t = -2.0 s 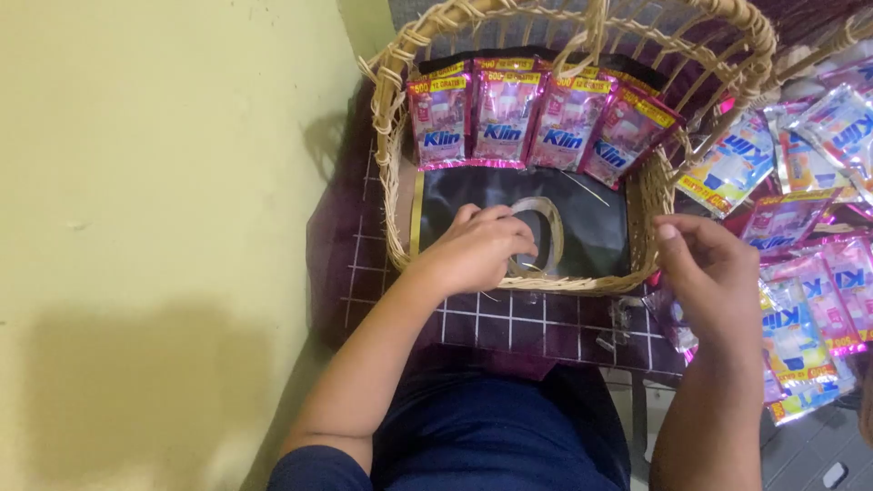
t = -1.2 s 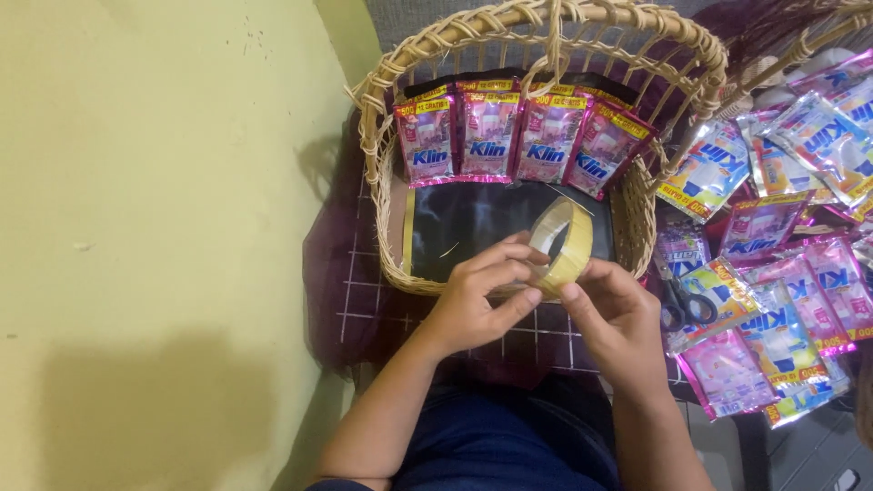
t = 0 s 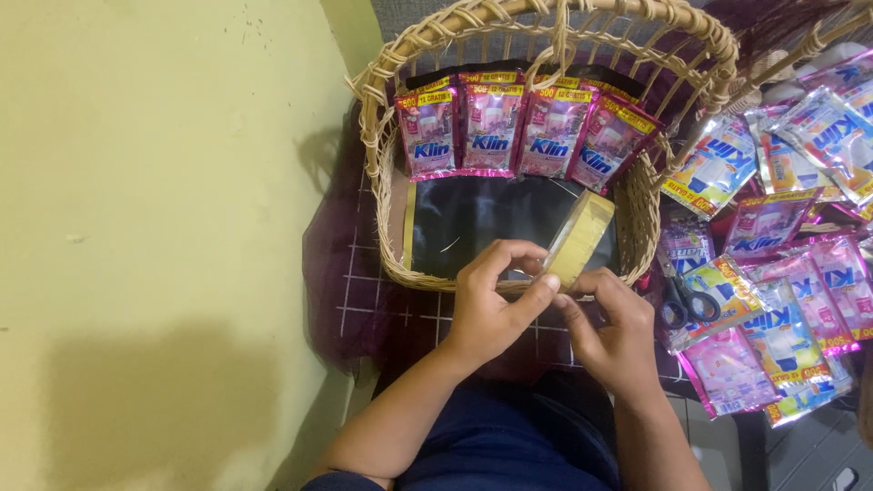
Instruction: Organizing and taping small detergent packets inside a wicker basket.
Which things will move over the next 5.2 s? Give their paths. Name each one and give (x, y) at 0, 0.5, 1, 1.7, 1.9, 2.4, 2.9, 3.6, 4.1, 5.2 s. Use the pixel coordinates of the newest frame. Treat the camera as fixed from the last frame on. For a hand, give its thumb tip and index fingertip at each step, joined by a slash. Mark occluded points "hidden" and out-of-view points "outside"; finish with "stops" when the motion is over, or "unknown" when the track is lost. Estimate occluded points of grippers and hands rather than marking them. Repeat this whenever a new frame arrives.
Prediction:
roll of clear yellowish tape: (577, 240) (575, 243) (556, 256) (555, 255) (560, 252) (557, 254) (562, 252) (560, 253) (569, 249) (560, 242)
left hand: (554, 278)/(545, 257) (552, 279)/(563, 279) (538, 278)/(552, 271) (534, 275)/(539, 277) (540, 279)/(540, 280) (541, 278)/(544, 274) (538, 270)/(543, 270) (544, 278)/(550, 271) (540, 276)/(547, 282) (560, 293)/(548, 278)

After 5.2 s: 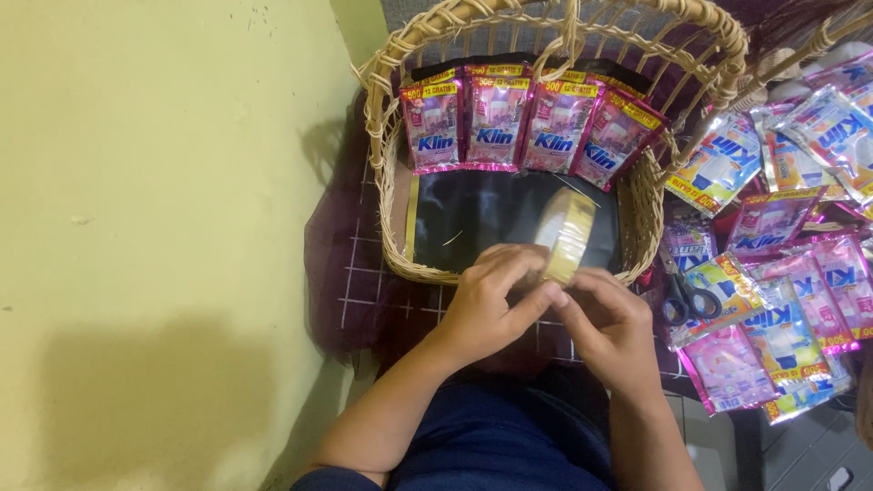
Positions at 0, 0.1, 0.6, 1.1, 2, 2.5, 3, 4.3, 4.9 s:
roll of clear yellowish tape: (565, 236) (557, 233) (534, 244) (528, 241) (528, 244) (537, 240) (548, 248) (553, 273) (539, 278)
left hand: (564, 286)/(552, 271) (553, 281)/(545, 267) (547, 289)/(557, 276) (546, 287)/(555, 274) (543, 292)/(552, 275) (552, 296)/(561, 276) (556, 298)/(569, 284) (553, 302)/(564, 269) (541, 270)/(538, 238)
right hand: (549, 292)/(556, 285) (567, 282)/(569, 268) (565, 280)/(565, 279) (571, 278)/(565, 273) (586, 276)/(575, 272) (574, 266)/(571, 282) (614, 259)/(598, 281) (585, 286)/(581, 271) (687, 316)/(701, 293)

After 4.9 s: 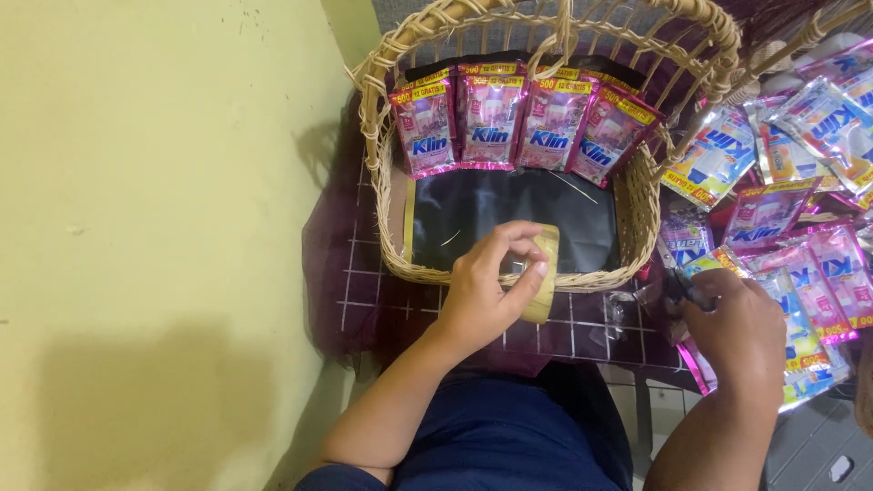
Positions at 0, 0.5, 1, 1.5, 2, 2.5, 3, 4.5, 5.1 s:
roll of clear yellowish tape: (539, 273) (537, 268) (542, 262) (550, 265) (559, 266) (559, 276) (549, 283) (551, 338) (526, 330)
black-handled scissors: (683, 286) (691, 286) (673, 312) (643, 304) (635, 300) (634, 301) (704, 291) (677, 279) (677, 279)
left hand: (541, 265)/(537, 233) (538, 261)/(548, 260) (534, 281)/(558, 257) (546, 290)/(575, 264) (552, 297)/(586, 276) (553, 296)/(590, 252) (549, 303)/(558, 232) (555, 333)/(572, 262) (524, 307)/(545, 247)
right hand: (686, 307)/(699, 284) (700, 313)/(706, 296) (698, 354)/(695, 309) (673, 353)/(661, 297) (660, 329)/(650, 289) (661, 328)/(644, 291) (710, 324)/(730, 306) (574, 281)/(566, 289) (654, 248)/(659, 243)

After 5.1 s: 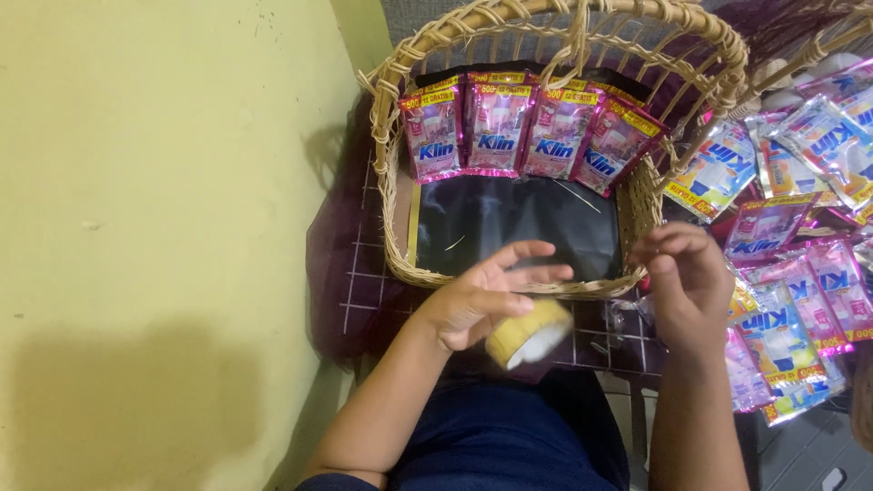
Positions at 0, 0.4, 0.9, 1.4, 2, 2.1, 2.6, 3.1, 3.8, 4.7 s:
roll of clear yellowish tape: (531, 334) (535, 296) (535, 296) (535, 296) (534, 296) (535, 297) (542, 296) (543, 294) (571, 243) (559, 265)
left hand: (529, 311)/(550, 253) (529, 270)/(536, 225) (533, 272)/(534, 225) (533, 276)/(537, 228) (532, 274)/(534, 226) (533, 273)/(535, 226) (533, 269)/(536, 234) (534, 271)/(535, 231) (559, 278)/(565, 245) (550, 267)/(559, 272)
right hand: (657, 256)/(662, 252) (624, 202)/(630, 200) (585, 178)/(608, 160) (578, 178)/(609, 160) (582, 183)/(591, 179) (577, 184)/(574, 179) (587, 194)/(579, 193) (595, 196)/(584, 186) (559, 293)/(564, 268) (563, 302)/(558, 276)

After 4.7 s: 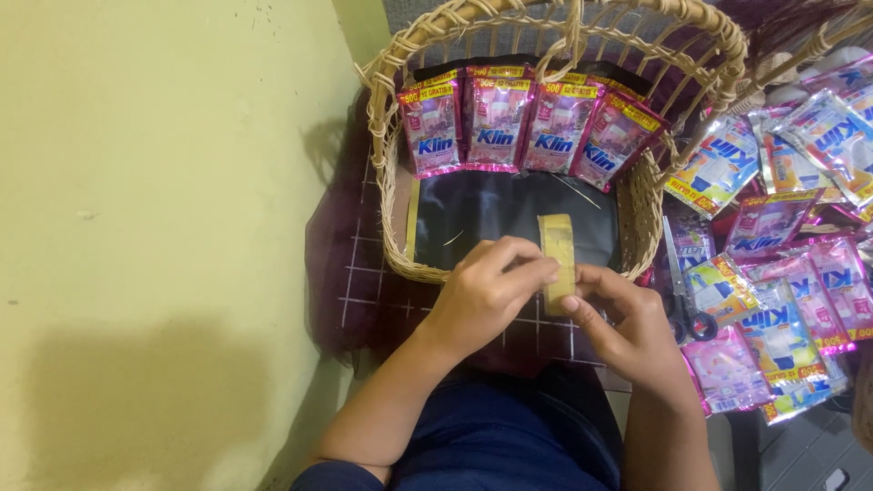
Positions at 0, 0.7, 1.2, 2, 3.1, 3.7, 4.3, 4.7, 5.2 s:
left hand: (548, 266)/(556, 271) (537, 262)/(536, 271) (533, 271)/(537, 271) (537, 266)/(538, 273) (544, 269)/(544, 269) (546, 261)/(542, 264) (539, 270)/(550, 265) (538, 265)/(544, 269) (545, 258)/(540, 253)

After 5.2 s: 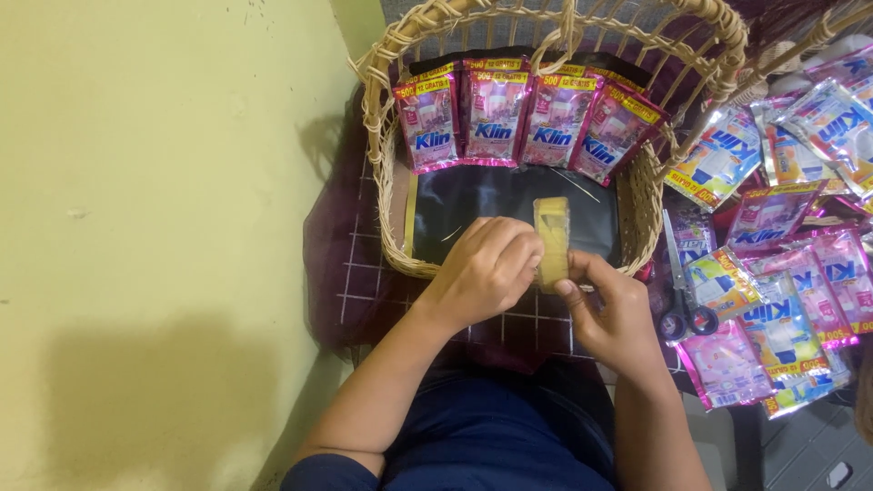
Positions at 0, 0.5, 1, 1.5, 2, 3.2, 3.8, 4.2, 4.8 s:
roll of clear yellowish tape: (552, 244) (551, 248) (546, 251) (543, 255) (541, 258) (532, 280) (513, 280) (512, 278) (521, 281)
black-handled scissors: (681, 292) (681, 292) (681, 292) (681, 292) (681, 292) (681, 292) (675, 295) (685, 299) (635, 297)
left hand: (542, 253)/(537, 249) (538, 264)/(546, 245) (541, 258)/(542, 255) (538, 249)/(534, 250) (528, 236)/(526, 243) (523, 238)/(521, 237) (518, 240)/(516, 233) (514, 235)/(512, 230) (523, 243)/(525, 237)
right hand: (560, 281)/(557, 270) (552, 283)/(549, 265) (549, 286)/(548, 270) (548, 288)/(549, 280) (543, 295)/(546, 287) (617, 298)/(613, 270) (675, 337)/(691, 286) (699, 334)/(693, 292) (661, 348)/(654, 294)

